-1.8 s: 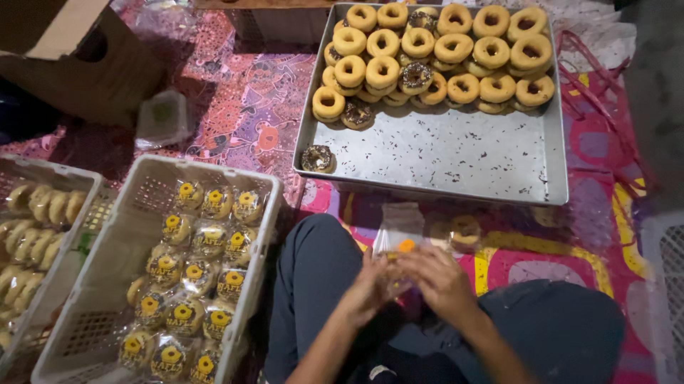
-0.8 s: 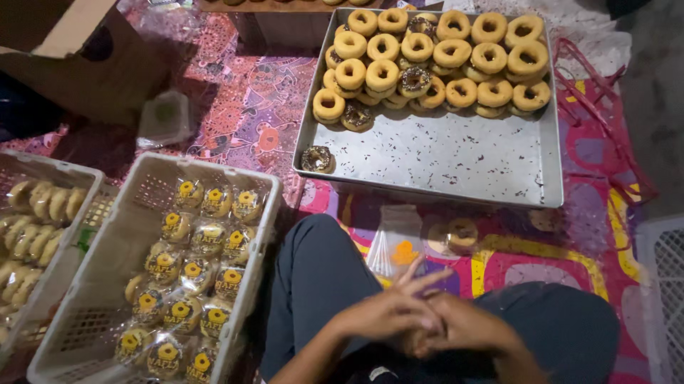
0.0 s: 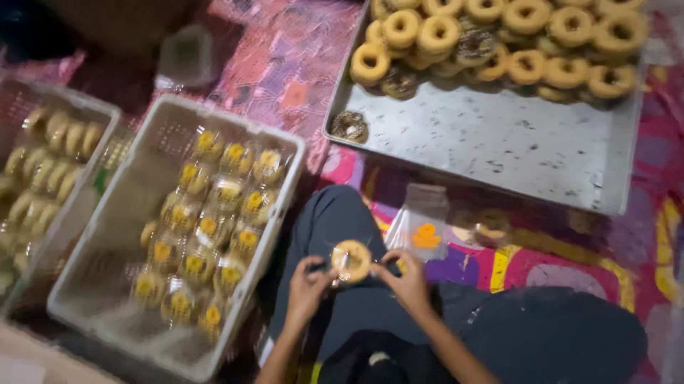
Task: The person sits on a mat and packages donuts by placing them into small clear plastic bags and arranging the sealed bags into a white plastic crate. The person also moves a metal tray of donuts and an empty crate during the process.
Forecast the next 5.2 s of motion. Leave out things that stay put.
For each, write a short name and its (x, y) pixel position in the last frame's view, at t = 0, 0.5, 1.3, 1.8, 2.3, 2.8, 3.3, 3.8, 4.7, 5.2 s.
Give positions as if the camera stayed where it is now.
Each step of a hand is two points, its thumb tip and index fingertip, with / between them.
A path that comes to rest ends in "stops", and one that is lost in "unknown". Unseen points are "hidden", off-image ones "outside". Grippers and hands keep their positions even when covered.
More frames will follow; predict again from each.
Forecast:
donut in clear bag with yellow logo: (351, 261) (323, 251) (248, 245) (246, 232) stops
donut in clear bag with yellow logo: (491, 225) (491, 225) (484, 228) (302, 247) (203, 215) (214, 217) stops
clear plastic bag with yellow logo: hidden hidden hidden hidden hidden hidden (399, 267) (433, 266) (419, 241) (401, 259)
left hand: (335, 269)/(325, 258) (309, 258)/(300, 242) (280, 236)/(273, 225) (295, 245)/(291, 223) (212, 214)/(200, 203) (187, 204)/(159, 191) (366, 229)/(364, 209) (401, 209)/(420, 219) (420, 226)/(425, 220) (410, 209)/(425, 208)
right hand: (371, 270)/(377, 256) (392, 286)/(387, 250) (477, 225)/(486, 229) (395, 292)/(396, 259) (421, 287)/(425, 257) (444, 282)/(449, 258) (403, 291)/(402, 285) (455, 288)/(445, 274) (423, 241)/(429, 217) (433, 229)/(421, 228)

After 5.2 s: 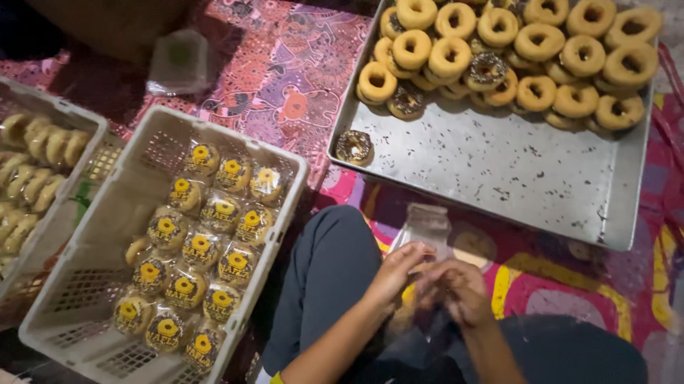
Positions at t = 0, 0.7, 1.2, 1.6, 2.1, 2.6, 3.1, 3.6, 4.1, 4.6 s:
chocolate sprinkle donut: (354, 148) (350, 147) (428, 231) (476, 256) (456, 262) (467, 338) (469, 351) (467, 374) (468, 369) (451, 359)
clear plastic bag with yellow logo: (409, 299) (313, 199) (391, 208) (462, 238) (454, 254) (468, 324) (470, 340) (469, 362) (470, 358) (460, 344)
left hand: (418, 244)/(432, 240) (294, 196)/(315, 185) (376, 204)/(390, 192) (463, 233)/(461, 213) (447, 241)/(424, 220) (474, 304)/(480, 290) (486, 321)/(492, 307) (484, 342)/(489, 326) (487, 338)/(491, 325) (466, 326)/(468, 316)
right hand: (446, 271)/(430, 266) (355, 167)/(349, 109) (428, 254)/(489, 199) (469, 281)/(553, 231) (485, 282)/(489, 269) (484, 302)/(488, 291) (501, 320)/(502, 305) (503, 328)/(508, 314) (493, 336)/(495, 320) (512, 331)/(512, 322)

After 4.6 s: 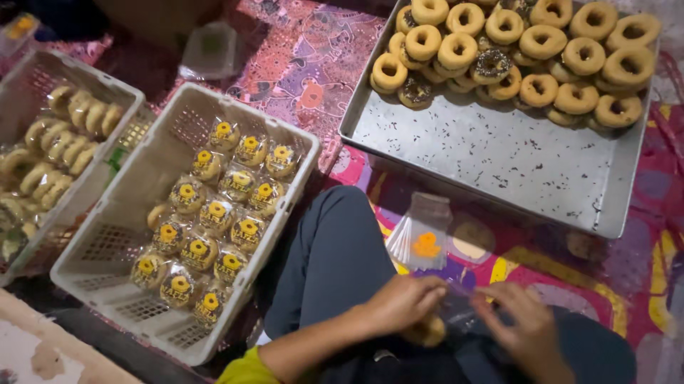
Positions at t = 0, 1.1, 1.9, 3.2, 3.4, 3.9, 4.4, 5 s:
chocolate sprinkle donut: (425, 329) (438, 333) hidden (237, 239) (216, 263) (248, 260) stops
clear plastic bag with yellow logo: (436, 319) (442, 324) hidden (237, 239) (216, 263) (248, 260) stops
stack of clear plastic bags: (421, 234) (421, 234) (421, 234) (421, 234) (421, 234) (423, 223) (426, 231) (427, 218)
left hand: (441, 295)/(444, 289) (453, 296)/(456, 288) (463, 331)/(470, 336) (244, 259)/(227, 237) (216, 262)/(210, 253) (407, 237)/(404, 208) (412, 254)/(395, 221) (407, 247)/(392, 222)
right hand: (487, 308)/(487, 299) (472, 304)/(477, 289) (448, 342)/(442, 309) (352, 294)/(352, 259) (393, 282)/(391, 260) (443, 233)/(445, 222) (433, 243)/(444, 246) (439, 234)/(450, 237)

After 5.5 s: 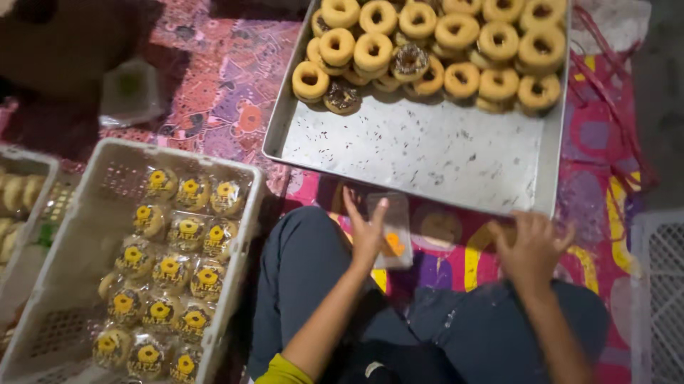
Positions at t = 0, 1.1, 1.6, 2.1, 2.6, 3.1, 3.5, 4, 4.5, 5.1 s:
metal tray of donuts: (425, 91) (463, 124) (428, 108) (420, 106) (444, 96) (454, 93) (438, 107) (442, 117) stops
clear plastic bag with yellow logo: hidden hidden hidden hidden hidden hidden hidden (392, 257) (390, 238) (382, 234)
left hand: (385, 202)/(344, 186) (376, 252)/(326, 237) (306, 192)/(290, 178) (406, 238)/(368, 219) (342, 212)/(303, 192) (297, 140)/(286, 127) (303, 158)/(308, 144) (300, 173)/(289, 164) (387, 253)/(380, 216) (363, 222)/(385, 225)
right hand: (490, 225)/(514, 215) (624, 217)/(616, 214) (462, 290)/(459, 276) (514, 166)/(527, 140) (470, 211)/(496, 189) (415, 217)/(444, 187) (426, 215)/(447, 185) (431, 231)/(448, 207) (385, 230)/(390, 229) (375, 282)/(375, 263)

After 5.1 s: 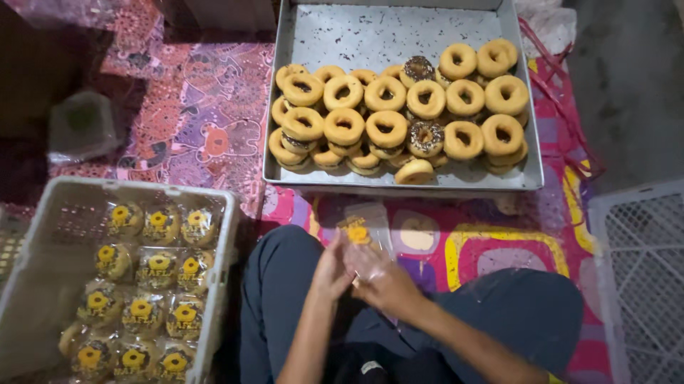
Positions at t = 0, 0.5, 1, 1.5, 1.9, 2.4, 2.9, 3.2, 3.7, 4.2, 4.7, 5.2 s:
chocolate sprinkle donut: (463, 140) (458, 143) (411, 275) (398, 257) (317, 244) (353, 232) (395, 289) (409, 346) (411, 329) (396, 348) (309, 307) (276, 332)
clear plastic bag with yellow logo: (358, 239) (349, 239) (391, 241) (400, 253) (312, 241) (353, 230) (394, 281) (417, 336) (417, 323) (396, 345) (310, 306) (277, 331)
left hand: (338, 230)/(359, 230) (333, 232)/(349, 228) (381, 232)/(396, 228) (401, 254)/(398, 236) (311, 235)/(320, 231) (359, 237)/(368, 236) (383, 262)/(393, 260) (405, 329)/(413, 320) (401, 319)/(410, 309) (385, 305)/(392, 291) (293, 328)/(288, 327) (270, 351)/(245, 316)
right hand: (358, 286)/(356, 268) (444, 158)/(457, 151) (437, 272)/(416, 256) (422, 275)/(445, 235) (392, 301)/(386, 293) (363, 259)/(388, 206) (417, 273)/(410, 259) (461, 254)/(463, 244) (458, 247)/(463, 237) (399, 308)/(394, 296) (326, 311)/(329, 305) (295, 346)/(284, 319)

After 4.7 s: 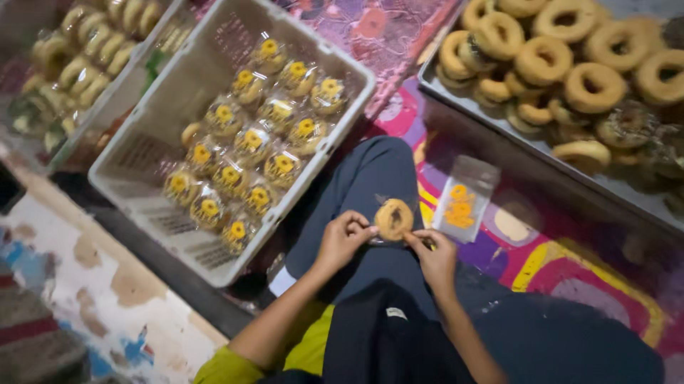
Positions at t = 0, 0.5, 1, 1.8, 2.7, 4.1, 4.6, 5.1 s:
chocolate sprinkle donut: (393, 220) (368, 222) (237, 167) (232, 181) stops
clear plastic bag with yellow logo: (393, 220) (368, 222) (237, 167) (232, 181) stops
chocolate sprinkle donut: outside outside outside outside outside (540, 269) (552, 268) (551, 272)
clear plastic bag with yellow logo: hidden hidden hidden (465, 203) (470, 214) (526, 196) (549, 221) (530, 257)
left hand: (374, 228)/(368, 225) (357, 234)/(348, 192) (242, 151)/(231, 133) (444, 178)/(434, 166) (482, 194)/(478, 200) (506, 164)/(539, 175) (562, 243)/(574, 218) (525, 255)/(524, 227)
right hand: (408, 232)/(412, 229) (380, 243)/(385, 214) (498, 273)/(504, 256) (461, 190)/(474, 186) (466, 227)/(475, 218) (553, 288)/(525, 257) (553, 286)/(541, 256) (557, 268)/(558, 255)

